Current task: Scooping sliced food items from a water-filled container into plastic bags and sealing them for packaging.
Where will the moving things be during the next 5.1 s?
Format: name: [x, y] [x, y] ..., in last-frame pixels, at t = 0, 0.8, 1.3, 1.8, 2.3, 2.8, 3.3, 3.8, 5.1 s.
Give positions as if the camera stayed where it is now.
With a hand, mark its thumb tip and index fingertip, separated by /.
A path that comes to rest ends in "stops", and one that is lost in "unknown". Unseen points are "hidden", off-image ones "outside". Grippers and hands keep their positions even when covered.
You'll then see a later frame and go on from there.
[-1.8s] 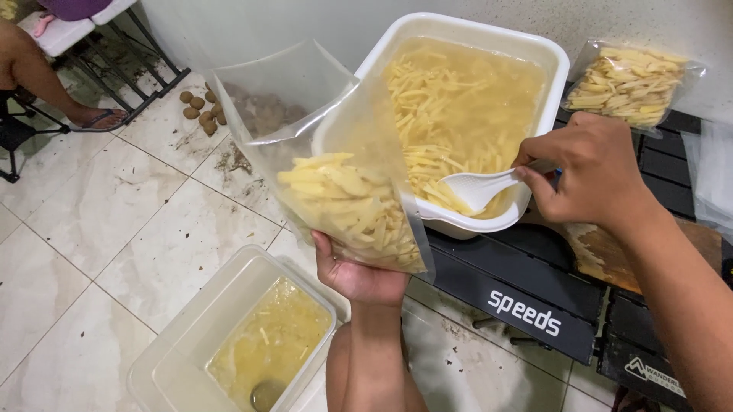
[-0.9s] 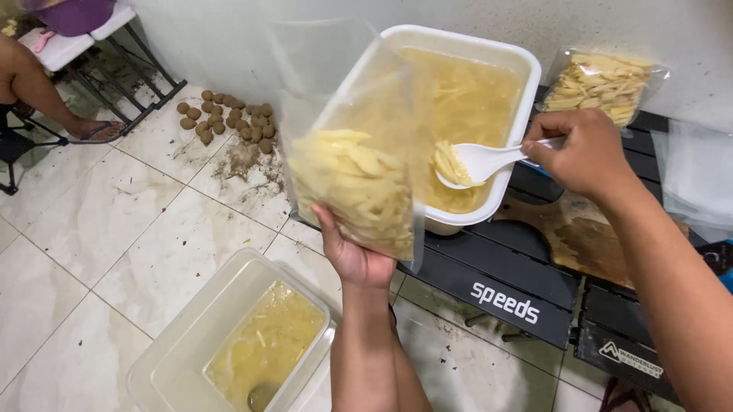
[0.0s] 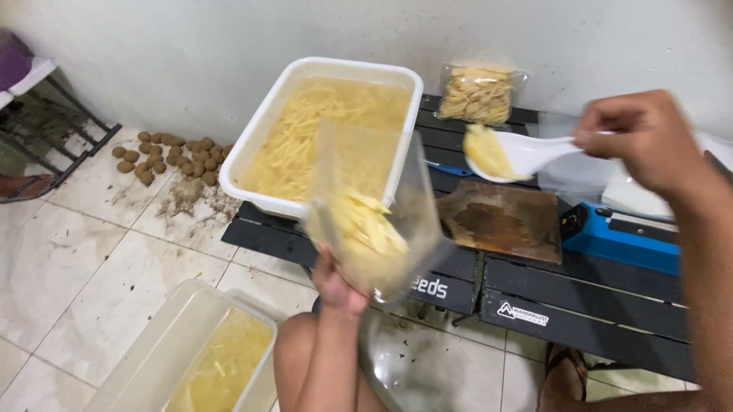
clear plastic bag of potato strips: [369, 223] [277, 177] [281, 177] [296, 182] [457, 232] [475, 221] [518, 245] [522, 261] [531, 265]
white plastic spoon: [527, 152] [364, 189] [369, 188] [412, 166] [535, 227] [569, 226] [603, 249] [635, 270] [596, 259]
left hand: [323, 246]/[348, 216] [237, 213]/[267, 182] [239, 210]/[269, 180] [263, 219]/[285, 188] [399, 245]/[427, 223] [429, 231]/[447, 213] [468, 244]/[485, 230] [474, 252]/[496, 240] [492, 271]/[500, 246]
right hand: [574, 141]/[578, 149] [386, 176]/[392, 177] [393, 177]/[401, 177] [443, 151]/[443, 159] [578, 238]/[572, 241] [621, 230]/[605, 228] unknown

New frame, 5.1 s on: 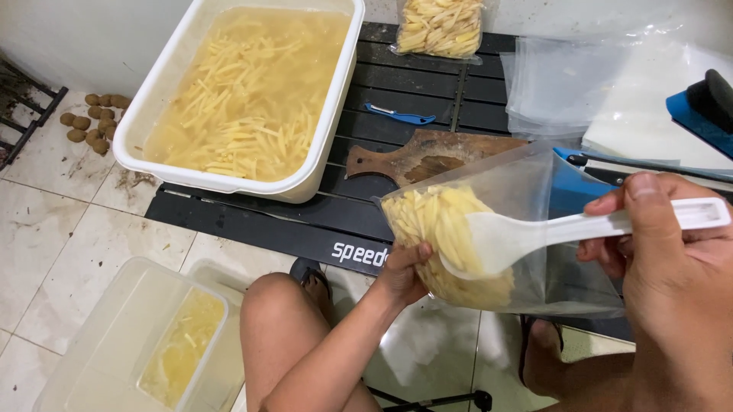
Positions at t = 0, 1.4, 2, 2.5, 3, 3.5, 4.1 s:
clear plastic bag of potato strips: [481, 235] [478, 227] [482, 222] [471, 206] [449, 194] [441, 170] [522, 168]
white plastic spoon: [544, 233] [549, 258] [531, 240] [574, 149] [602, 91] [489, 208] [489, 208]
left hand: [432, 246]/[450, 212] [431, 242]/[443, 209] [429, 237]/[441, 200] [416, 229]/[435, 197] [382, 220]/[418, 185] [384, 213]/[412, 169] [414, 227]/[430, 165]
right hand: [643, 176]/[609, 205] [635, 225]/[600, 246] [641, 252]/[610, 250] unknown

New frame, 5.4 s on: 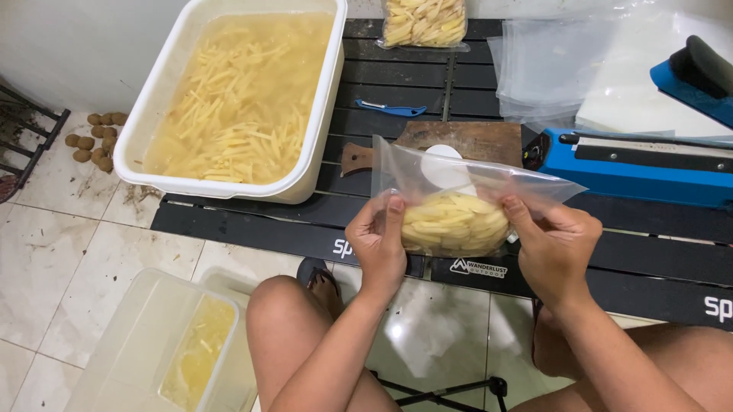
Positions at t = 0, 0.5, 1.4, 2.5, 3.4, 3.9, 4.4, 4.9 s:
clear plastic bag of potato strips: [458, 206] [454, 212] [449, 219] [445, 220] [454, 217] [449, 218] stops
left hand: [396, 197]/[406, 202] [438, 221]/[421, 195] [430, 212]/[421, 213] [448, 224]/[431, 215] [436, 216]/[417, 220] [436, 214]/[427, 214] [438, 207]/[417, 218] [435, 216]/[430, 208]
right hand: [508, 195]/[507, 196] [461, 227]/[486, 185] [472, 216]/[489, 189] [458, 218]/[474, 229] [475, 208]/[471, 203] [466, 216]/[467, 202] [454, 223]/[460, 200] [453, 217]/[456, 203]

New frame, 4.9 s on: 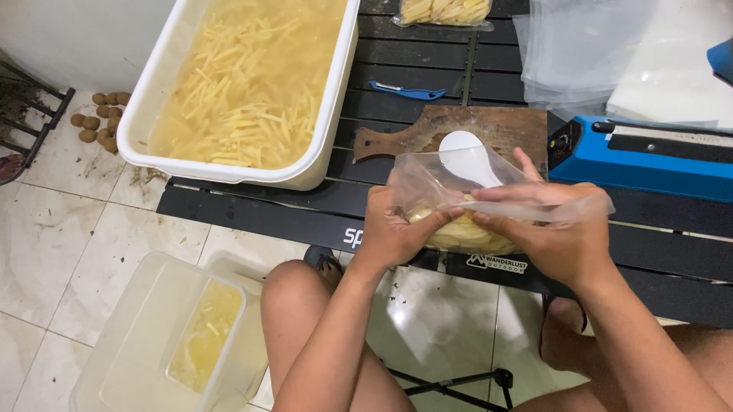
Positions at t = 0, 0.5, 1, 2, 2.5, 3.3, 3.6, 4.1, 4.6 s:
clear plastic bag of potato strips: [470, 211] [474, 210] [477, 207] [390, 72] [388, 63] [381, 62] [381, 62] [375, 62] [358, 66]
left hand: [458, 209]/[453, 199] [454, 198]/[454, 195] [458, 187]/[457, 182] [349, 93]/[374, 66] [361, 82]/[389, 55] [356, 84]/[380, 60] [352, 82]/[376, 58] [352, 88]/[381, 57] [343, 91]/[370, 53]
right hand: [478, 210]/[482, 195] [482, 197]/[490, 187] [483, 183]/[496, 173] [330, 79]/[325, 54] [319, 83]/[316, 51] [321, 80]/[318, 36] [324, 85]/[321, 36] [318, 82]/[310, 25] [301, 82]/[293, 44]

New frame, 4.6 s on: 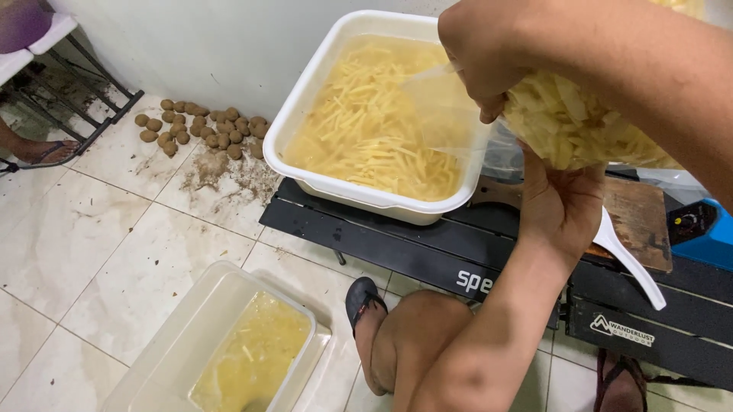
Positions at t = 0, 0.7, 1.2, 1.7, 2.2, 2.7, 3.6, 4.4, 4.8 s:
clear plastic bag of potato strips: [555, 120] [555, 120] [561, 120] [563, 125] [559, 123] [560, 124] [556, 127] [579, 123] [603, 118]
left hand: [521, 139]/[554, 111] [511, 143]/[545, 110] [516, 141]/[548, 112] [515, 143]/[543, 112] [508, 149]/[540, 112] [516, 145]/[541, 112] [514, 144]/[539, 114] [507, 137]/[537, 115] [504, 139]/[521, 115]
right hand: [497, 126]/[498, 92] [489, 125]/[496, 76] [498, 121]/[502, 87] [500, 120]/[503, 87] [496, 118]/[499, 88] [498, 118]/[501, 91] [497, 119]/[501, 84] [509, 101]/[521, 82] [535, 90]/[542, 81]

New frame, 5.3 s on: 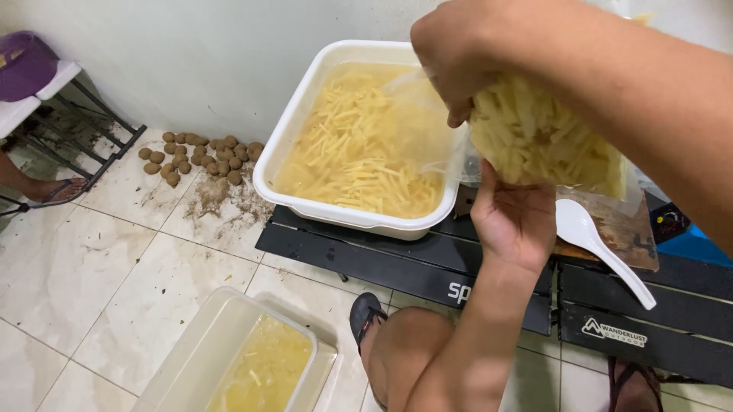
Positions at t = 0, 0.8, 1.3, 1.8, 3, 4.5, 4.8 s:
clear plastic bag of potato strips: [527, 135] [499, 143] [516, 144] [523, 148] [523, 131] [534, 137] [534, 137]
left hand: [482, 162]/[501, 134] [463, 168]/[481, 136] [485, 169]/[491, 143] [482, 163]/[502, 139] [438, 170]/[453, 147] [438, 168]/[451, 155] [433, 172]/[466, 141]
right hand: [463, 130]/[466, 91] [437, 142]/[437, 99] [452, 143]/[459, 118] [461, 142]/[471, 111] [463, 123]/[481, 103] [481, 114]/[488, 107] [480, 117]/[491, 101]

